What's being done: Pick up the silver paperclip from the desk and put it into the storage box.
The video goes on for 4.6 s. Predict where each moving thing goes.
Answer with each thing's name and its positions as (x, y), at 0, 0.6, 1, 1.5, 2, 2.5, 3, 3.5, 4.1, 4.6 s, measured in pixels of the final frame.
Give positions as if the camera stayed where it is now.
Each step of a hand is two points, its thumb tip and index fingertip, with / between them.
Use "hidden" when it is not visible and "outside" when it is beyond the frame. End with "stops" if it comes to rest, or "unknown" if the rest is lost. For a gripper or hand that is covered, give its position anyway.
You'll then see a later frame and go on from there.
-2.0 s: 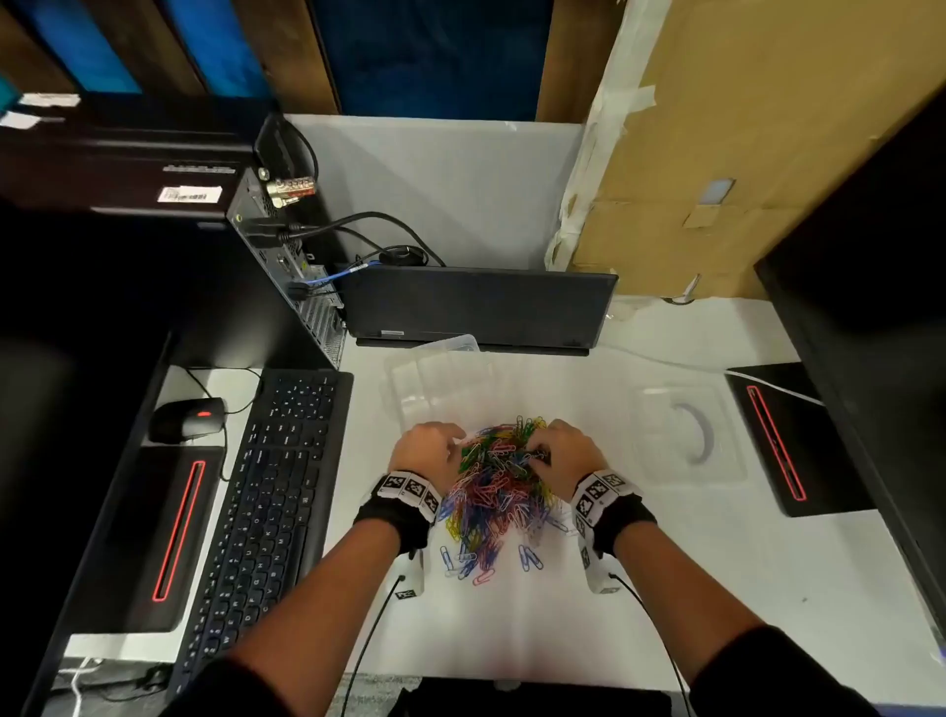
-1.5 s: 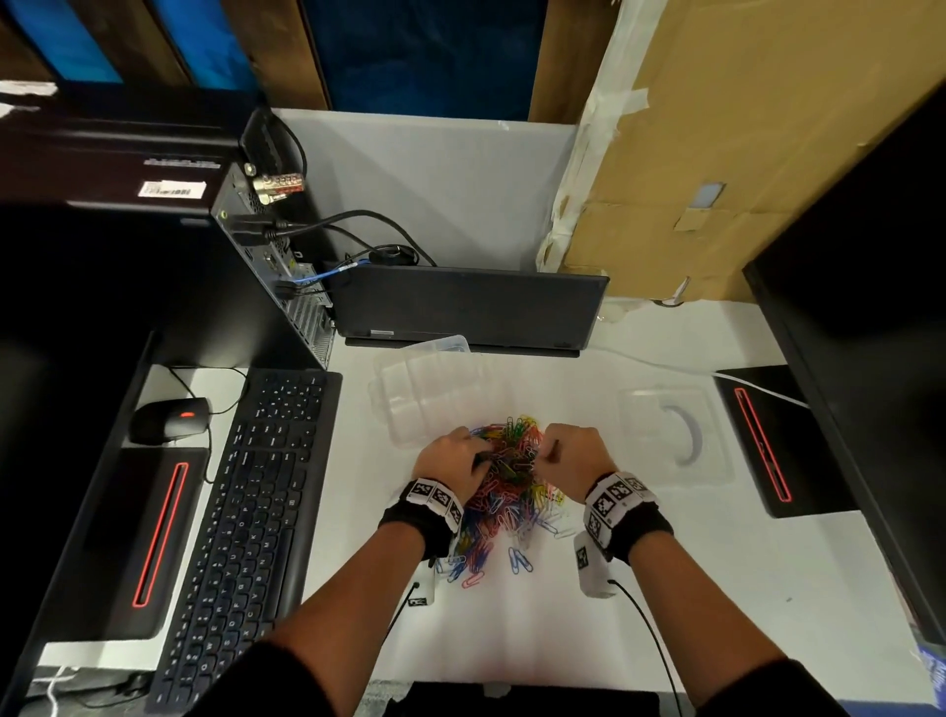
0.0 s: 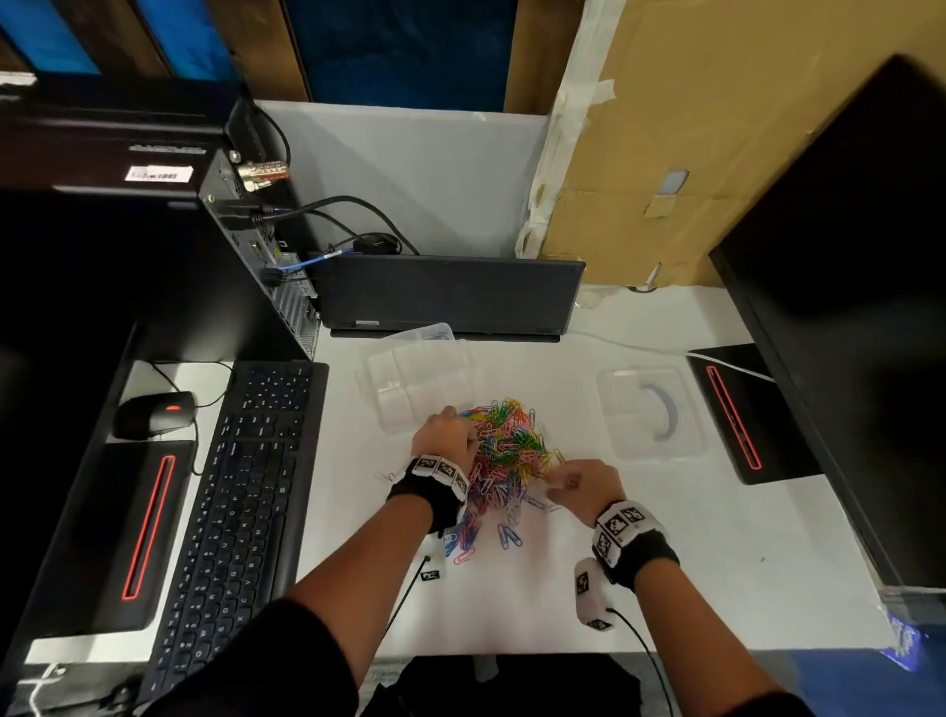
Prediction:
bunch of silver paperclips: (572, 480) (562, 478) (573, 474) (567, 473) (572, 488) (579, 469) (548, 479) (565, 483) stops
left hand: (473, 435)/(473, 445) (453, 460)/(468, 442) (469, 476)/(486, 457) (470, 471)/(491, 448) (491, 451)/(499, 435) (487, 445)/(494, 436) (488, 455)/(487, 445) (485, 479)/(502, 470) (526, 508)/(505, 510) (492, 493)/(494, 495)
right hand: (547, 493)/(546, 484) (548, 486)/(546, 479) (555, 484)/(561, 488) (550, 456)/(540, 453) (553, 517)/(553, 502) (552, 478)/(546, 471) (534, 492)/(528, 485) (550, 468)/(538, 458) (546, 461)/(538, 469) (542, 488)/(533, 490)

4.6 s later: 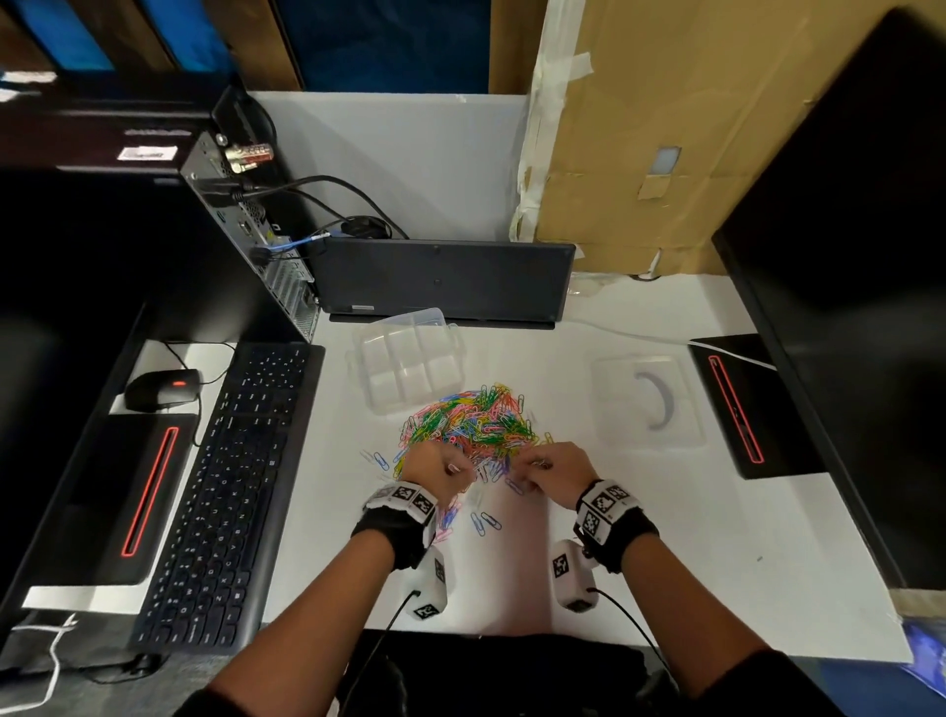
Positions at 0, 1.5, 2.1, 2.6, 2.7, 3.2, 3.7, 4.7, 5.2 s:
bunch of silver paperclips: (540, 464) (500, 464) (517, 457) (511, 459) (517, 461) (535, 453) (541, 459) (536, 463) (503, 485)
left hand: (472, 474)/(473, 476) (438, 446)/(462, 446) (484, 499)/(469, 503) (467, 481)/(459, 488) (465, 481)/(460, 478) (455, 463)/(462, 461) (459, 428)/(457, 462) (470, 483)/(475, 471) (466, 470)/(470, 474)
right hand: (524, 472)/(513, 472) (480, 471)/(488, 464) (502, 467)/(501, 460) (498, 470)/(500, 470) (504, 476)/(503, 470) (507, 457)/(512, 462) (530, 430)/(515, 440) (522, 448)/(506, 455) (485, 496)/(486, 495)

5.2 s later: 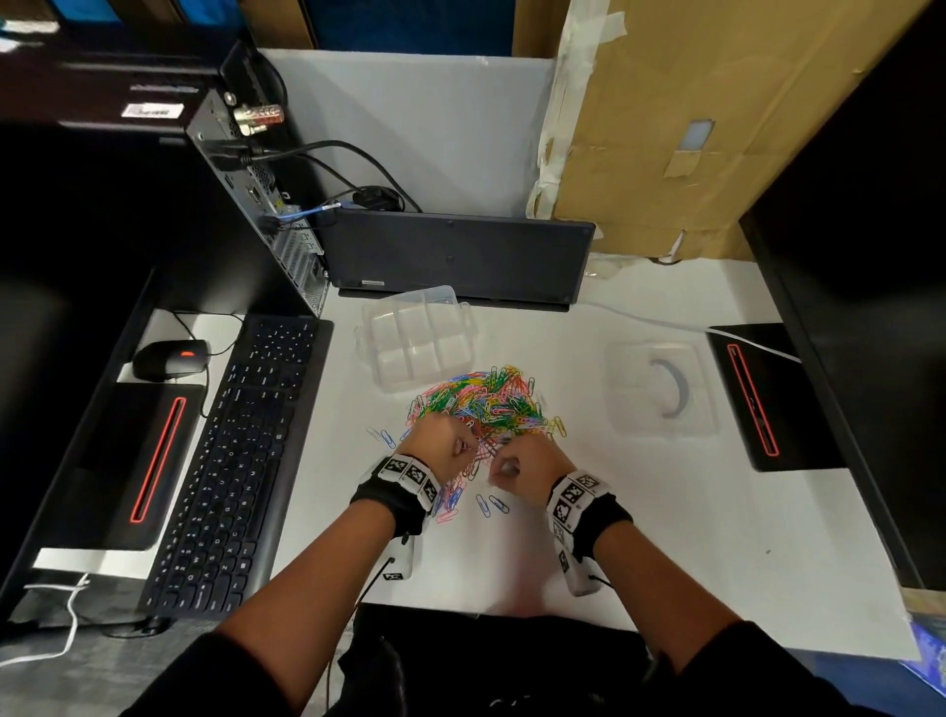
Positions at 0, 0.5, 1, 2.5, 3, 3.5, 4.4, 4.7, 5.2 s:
bunch of silver paperclips: (510, 467) (545, 450) (547, 455) (525, 446) (509, 452) (436, 480) (437, 483) (467, 442) (514, 408)
left hand: (473, 451)/(477, 456) (456, 431)/(479, 419) (501, 472)/(501, 465) (438, 413)/(432, 438) (397, 425)/(409, 452) (372, 420)/(384, 443) (381, 398)/(390, 423) (391, 369)/(401, 392) (459, 322)/(451, 330)
right hand: (491, 478)/(492, 477) (519, 456)/(519, 460) (514, 456)/(516, 461) (512, 449)/(510, 452) (488, 433)/(472, 426) (410, 511)/(422, 492) (441, 494)/(440, 495) (434, 447)/(433, 452) (484, 386)/(476, 392)

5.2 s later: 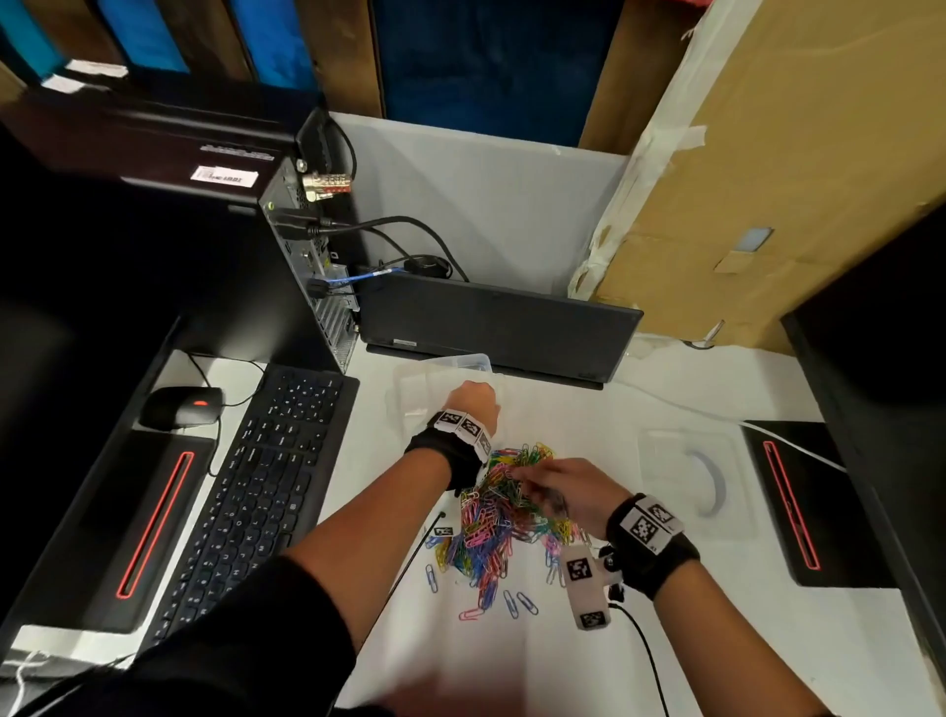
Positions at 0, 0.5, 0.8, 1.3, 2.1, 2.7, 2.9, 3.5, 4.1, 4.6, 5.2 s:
bunch of silver paperclips: (550, 498) (517, 434) (500, 400) (482, 429) stops
small bunch of silver paperclips: hidden hidden hidden hidden hidden (475, 503) (489, 499) (475, 516) (504, 535) (414, 525) (455, 522)
left hand: (496, 398)/(485, 403) (488, 425)/(495, 406) (431, 404)/(451, 399) (444, 414)/(465, 415) (455, 444)/(454, 444) (401, 515)/(402, 518) (395, 515)/(403, 509) (382, 515)/(404, 509) (378, 522)/(399, 504) (376, 511)/(391, 498) (397, 498)/(410, 509)
right hand: (523, 474)/(513, 478) (527, 418)/(502, 413) (497, 406)/(478, 406) (522, 401)/(498, 399) (452, 518)/(441, 518) (468, 503)/(461, 507) (477, 501)/(469, 503) (468, 516)/(467, 521) (492, 525)/(475, 506) (397, 535)/(404, 530) (435, 528)/(443, 532)

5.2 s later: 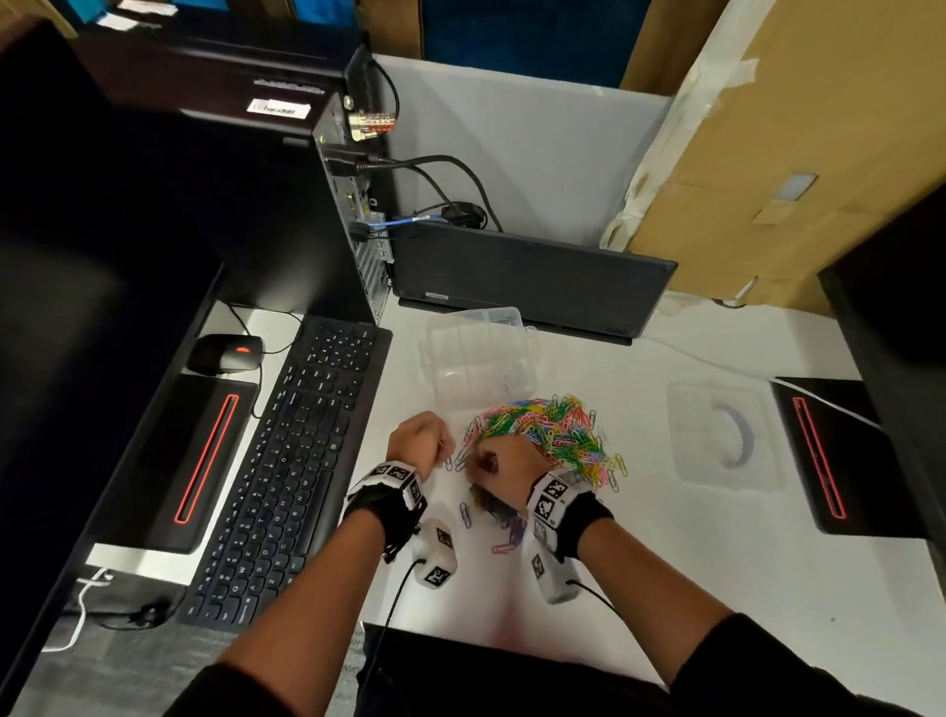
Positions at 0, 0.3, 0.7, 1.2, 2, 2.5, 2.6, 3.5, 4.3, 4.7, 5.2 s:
small bunch of silver paperclips: (488, 463) (537, 446) (532, 425) (532, 428) (566, 440) (563, 460) (565, 459) (560, 442) (589, 451) (588, 467) (587, 457)
left hand: (433, 439)/(446, 449) (460, 434)/(445, 439) (458, 436)/(440, 438) (467, 436)/(456, 441) (501, 429)/(503, 425) (499, 419)/(492, 416) (498, 419)/(494, 422) (491, 444)/(515, 443) (522, 440)/(525, 446) (545, 443)/(539, 444) (521, 424)/(511, 450)
right hand: (470, 468)/(476, 472) (525, 419)/(509, 422) (509, 435)/(520, 425) (511, 440)/(520, 438) (538, 444)/(538, 432) (543, 440)/(537, 438) (544, 437)/(539, 441) (538, 448)/(545, 444) (571, 457)/(566, 445) (573, 450)/(560, 444) (565, 426)/(566, 440)

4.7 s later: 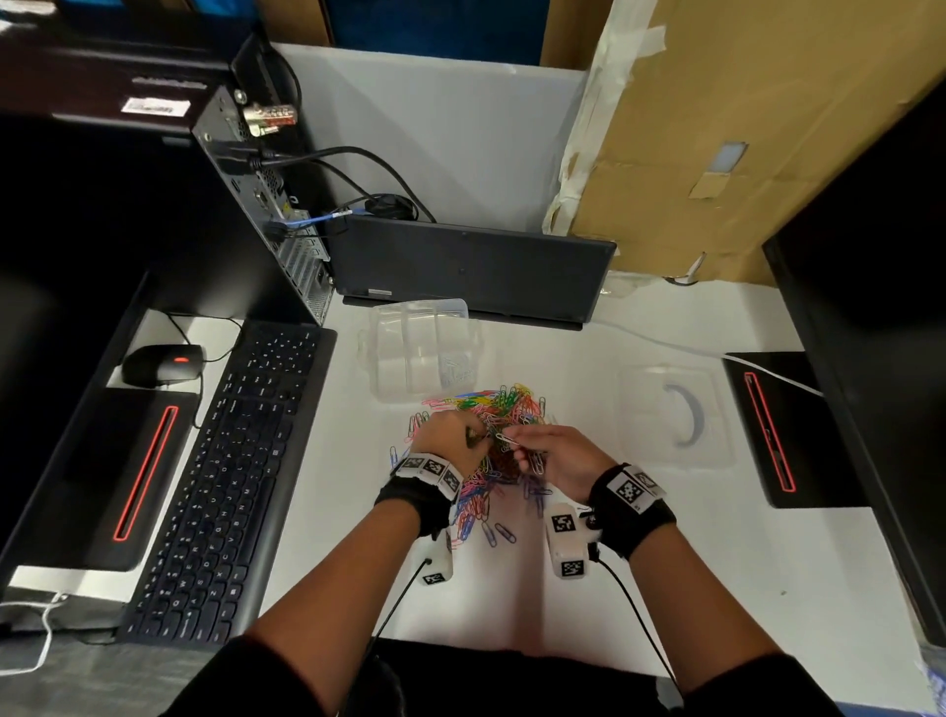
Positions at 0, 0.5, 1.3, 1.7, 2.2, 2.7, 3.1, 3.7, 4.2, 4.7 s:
small bunch of silver paperclips: (532, 457) (529, 446) (535, 434) (545, 437) (548, 449) (528, 440) (543, 437) (537, 437) (529, 458) (520, 464)
left hand: (490, 434)/(485, 436) (463, 417)/(453, 445) (491, 468)/(477, 463) (470, 462)/(476, 466) (493, 456)/(487, 462) (458, 446)/(459, 452) (467, 448)/(457, 439) (456, 438)/(454, 454) (462, 440)/(472, 461) (489, 442)/(494, 451)
right hand: (516, 441)/(504, 435) (505, 417)/(508, 431) (510, 433)/(514, 436) (519, 436)/(523, 439) (531, 431)/(522, 422) (508, 445)/(514, 441) (518, 436)/(524, 447) (521, 435)/(521, 453) (517, 444)/(514, 461) (504, 450)/(493, 466)

